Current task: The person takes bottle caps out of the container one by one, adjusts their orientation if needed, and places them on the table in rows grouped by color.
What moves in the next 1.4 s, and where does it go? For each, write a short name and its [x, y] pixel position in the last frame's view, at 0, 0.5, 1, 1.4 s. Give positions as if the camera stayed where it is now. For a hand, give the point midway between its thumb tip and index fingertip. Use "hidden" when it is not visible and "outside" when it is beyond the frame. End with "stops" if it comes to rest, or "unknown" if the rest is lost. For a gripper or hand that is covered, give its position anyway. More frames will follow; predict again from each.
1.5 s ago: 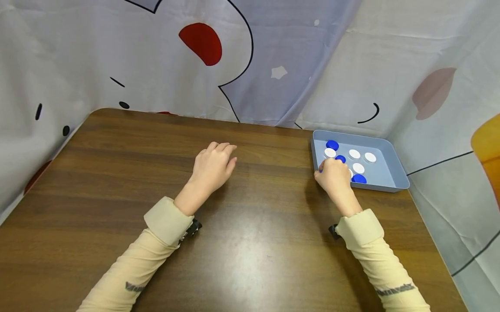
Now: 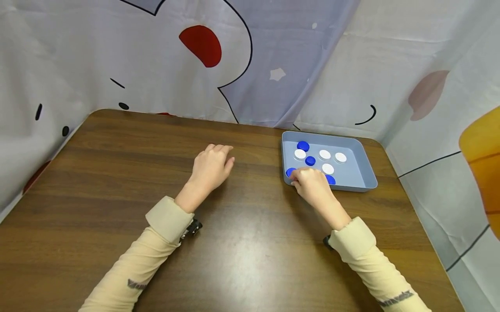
blue-gray plastic tray: [328, 161] [312, 164] [295, 167] [287, 166]
large blue bottle cap: [303, 146] [288, 148] [273, 150] [265, 151]
white bottle cap: [325, 154] [310, 157] [295, 159] [287, 159]
right hand: [289, 180] [271, 185] [252, 189] [243, 188]

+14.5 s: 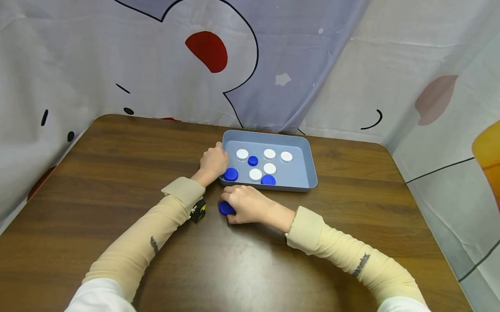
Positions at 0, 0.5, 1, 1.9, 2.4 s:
right hand: [224, 208] [224, 208] [224, 208] [225, 199] [234, 182]

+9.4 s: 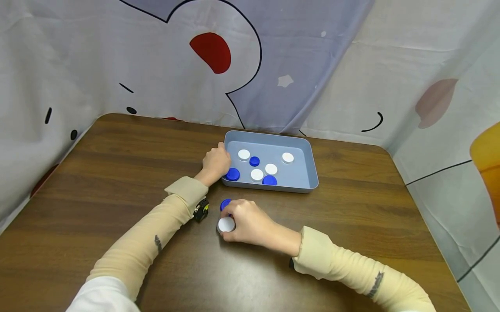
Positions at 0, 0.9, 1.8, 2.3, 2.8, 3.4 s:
right hand: [221, 226] [219, 232] [218, 232] [218, 219] [228, 200] [243, 172]

